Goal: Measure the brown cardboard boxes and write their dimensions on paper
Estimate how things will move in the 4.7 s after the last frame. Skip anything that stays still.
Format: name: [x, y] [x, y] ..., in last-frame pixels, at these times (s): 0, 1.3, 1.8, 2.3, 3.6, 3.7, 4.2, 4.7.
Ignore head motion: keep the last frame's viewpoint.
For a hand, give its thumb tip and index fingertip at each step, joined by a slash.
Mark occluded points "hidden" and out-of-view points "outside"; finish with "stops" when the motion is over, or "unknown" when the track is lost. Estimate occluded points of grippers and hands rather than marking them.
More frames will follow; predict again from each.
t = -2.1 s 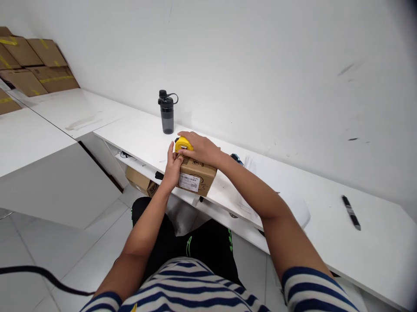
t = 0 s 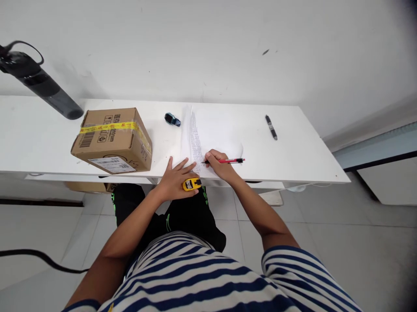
small brown cardboard box with yellow tape and white label: [113, 141] [113, 141] [113, 141] [113, 141] [113, 141] [113, 141] [113, 141] [125, 158]
yellow tape measure: [192, 184] [192, 184] [192, 184] [192, 184] [190, 184] [188, 191] [92, 188] [77, 132]
red pen: [226, 161] [225, 162] [224, 162] [225, 161] [225, 162] [220, 160] [103, 177] [103, 177]
right hand: [205, 155]/[205, 163] [203, 158]/[210, 169] [202, 159]/[209, 169] [204, 159]/[212, 170] [207, 153]/[208, 161] [210, 150]/[211, 151] [99, 214]/[108, 168] [75, 144]/[81, 123]

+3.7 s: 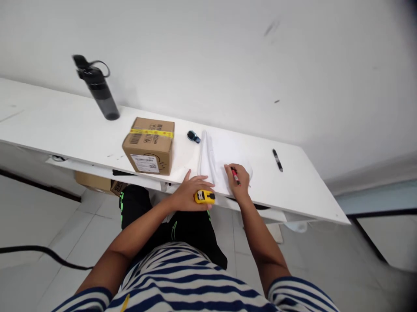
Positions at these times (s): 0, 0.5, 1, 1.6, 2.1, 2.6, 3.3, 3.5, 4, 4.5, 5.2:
small brown cardboard box with yellow tape and white label: [149, 146] [149, 146] [155, 156] [156, 154] [157, 149] [160, 158] [156, 159] [156, 159] [160, 151] [159, 157] [159, 150]
yellow tape measure: [205, 197] [157, 168] [131, 128] [157, 130] [183, 132] [119, 132] [130, 123] [136, 126] [179, 143] [145, 126] [183, 144]
red pen: [235, 176] [174, 160] stops
left hand: [211, 208]/[213, 195] [153, 194]/[161, 145] [133, 144]/[128, 131] [132, 144]/[127, 132] [133, 143]/[128, 131] [137, 148]/[116, 144] [139, 142]/[126, 142] [136, 142]/[121, 129] [136, 142]/[143, 131] [137, 142]/[129, 120] [137, 141]/[141, 128]
right hand: [227, 165]/[226, 167] [156, 189]/[157, 158] [128, 136]/[134, 122] [155, 140]/[161, 128] [182, 140]/[187, 132] [117, 144]/[124, 130] [129, 129]/[128, 110] [136, 132]/[134, 114] [176, 149]/[176, 133] [144, 135]/[144, 113] [180, 152]/[181, 133]

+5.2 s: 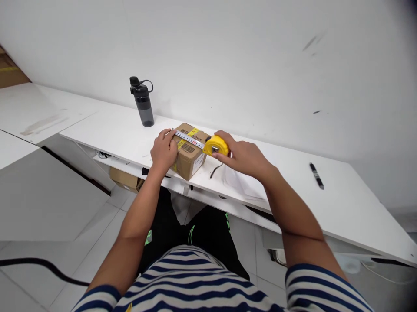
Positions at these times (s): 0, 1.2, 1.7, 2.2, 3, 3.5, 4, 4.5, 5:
small brown cardboard box with yellow tape and white label: [189, 152] [184, 158] [186, 159] [187, 160] [186, 157] [187, 165] [184, 142] stops
yellow tape measure: [216, 146] [203, 130] [171, 134] [186, 137] [208, 138] [172, 139] [229, 230] [238, 212] [242, 174]
left hand: [174, 142]/[178, 130] [160, 166]/[156, 152] [172, 152]/[162, 144] [168, 153]/[167, 141] [168, 152]/[167, 139] [168, 152]/[159, 141] [167, 140]/[151, 134] [250, 219]/[249, 215] [249, 182]/[249, 172]
right hand: [214, 153]/[214, 137] [202, 131]/[203, 120] [169, 139]/[170, 127] [186, 146]/[186, 135] [208, 146]/[209, 136] [173, 148]/[172, 136] [222, 237]/[226, 232] [231, 233]/[237, 209] [239, 148]/[237, 144]

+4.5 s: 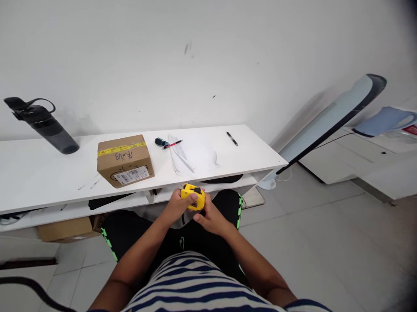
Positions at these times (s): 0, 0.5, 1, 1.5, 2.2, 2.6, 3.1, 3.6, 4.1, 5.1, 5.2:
yellow tape measure: [193, 197] [187, 165] [181, 174] stops
red pen: [173, 144] [171, 146] [177, 135] [203, 156] stops
left hand: [199, 196]/[201, 194] [193, 169]/[192, 161] [186, 174]/[186, 169] stops
right hand: [194, 216]/[193, 195] [179, 145]/[177, 143] [181, 139]/[182, 139] [189, 160]/[194, 169] [188, 165]/[197, 170] [188, 165]/[198, 169] [190, 162]/[199, 168] stops

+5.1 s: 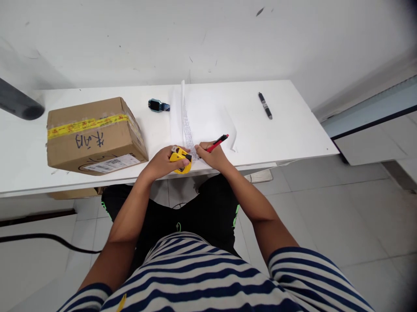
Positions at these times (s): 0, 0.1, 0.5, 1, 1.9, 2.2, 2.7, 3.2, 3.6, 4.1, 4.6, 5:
small brown cardboard box with yellow tape and white label: [95, 136] [95, 136] [95, 136] [95, 136] [95, 136] [95, 136] [95, 136] [95, 136] [95, 136] [104, 153] [91, 164] [78, 174]
yellow tape measure: [180, 159] [181, 159] [180, 160] [179, 161] [110, 214] [70, 196] [138, 117] [131, 117] [133, 182] [119, 164] [83, 105] outside
red pen: [214, 145] [217, 144] [218, 148] [193, 125] [200, 128] stops
left hand: [188, 162]/[188, 152] [188, 162]/[189, 152] [187, 163]/[187, 153] [187, 163]/[187, 154] [33, 311]/[86, 186] outside/[25, 222] [56, 144]/[58, 153] [28, 141]/[17, 160] [91, 97]/[87, 111] [83, 105]/[91, 120] unknown
right hand: [195, 146]/[206, 154] [195, 143]/[207, 153] [199, 136]/[193, 141] [198, 136]/[204, 125] [126, 226]/[114, 188] [100, 196]/[75, 177] [143, 127]/[132, 106] [140, 133]/[140, 111] [111, 212]/[111, 179] [116, 178]/[118, 143] [66, 97]/[95, 89] outside

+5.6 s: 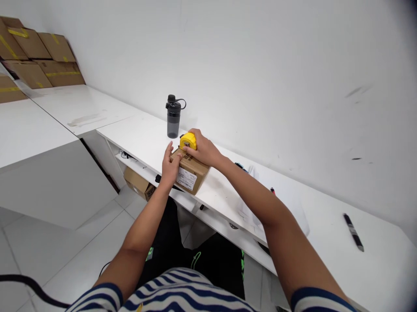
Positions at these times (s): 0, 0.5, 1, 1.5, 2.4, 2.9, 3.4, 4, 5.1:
small brown cardboard box with yellow tape and white label: [190, 171] [198, 166] [195, 165] [193, 169] [194, 153] stops
yellow tape measure: [188, 141] [230, 165] [223, 156] [188, 137] [275, 215] [268, 195] [265, 206] stops
red pen: [273, 191] [273, 191] [273, 191] [273, 191] [273, 191] [278, 223] [283, 225] [302, 207] [294, 197]
stack of white paper sheets: [274, 204] [274, 204] [274, 204] [274, 204] [274, 204] [277, 233] [283, 234] stops
left hand: [180, 154]/[172, 141] [180, 154]/[181, 139] [180, 154]/[182, 142] [179, 153]/[174, 141] [286, 228]/[275, 211] [282, 201]/[271, 194] [273, 213]/[262, 205] stops
right hand: [185, 149]/[187, 134] [224, 172]/[230, 157] [215, 163]/[222, 149] [184, 145]/[189, 130] [298, 199]/[295, 197] [285, 234]/[281, 227] [290, 229]/[290, 235] [283, 187]/[275, 191] [272, 189]/[275, 197]

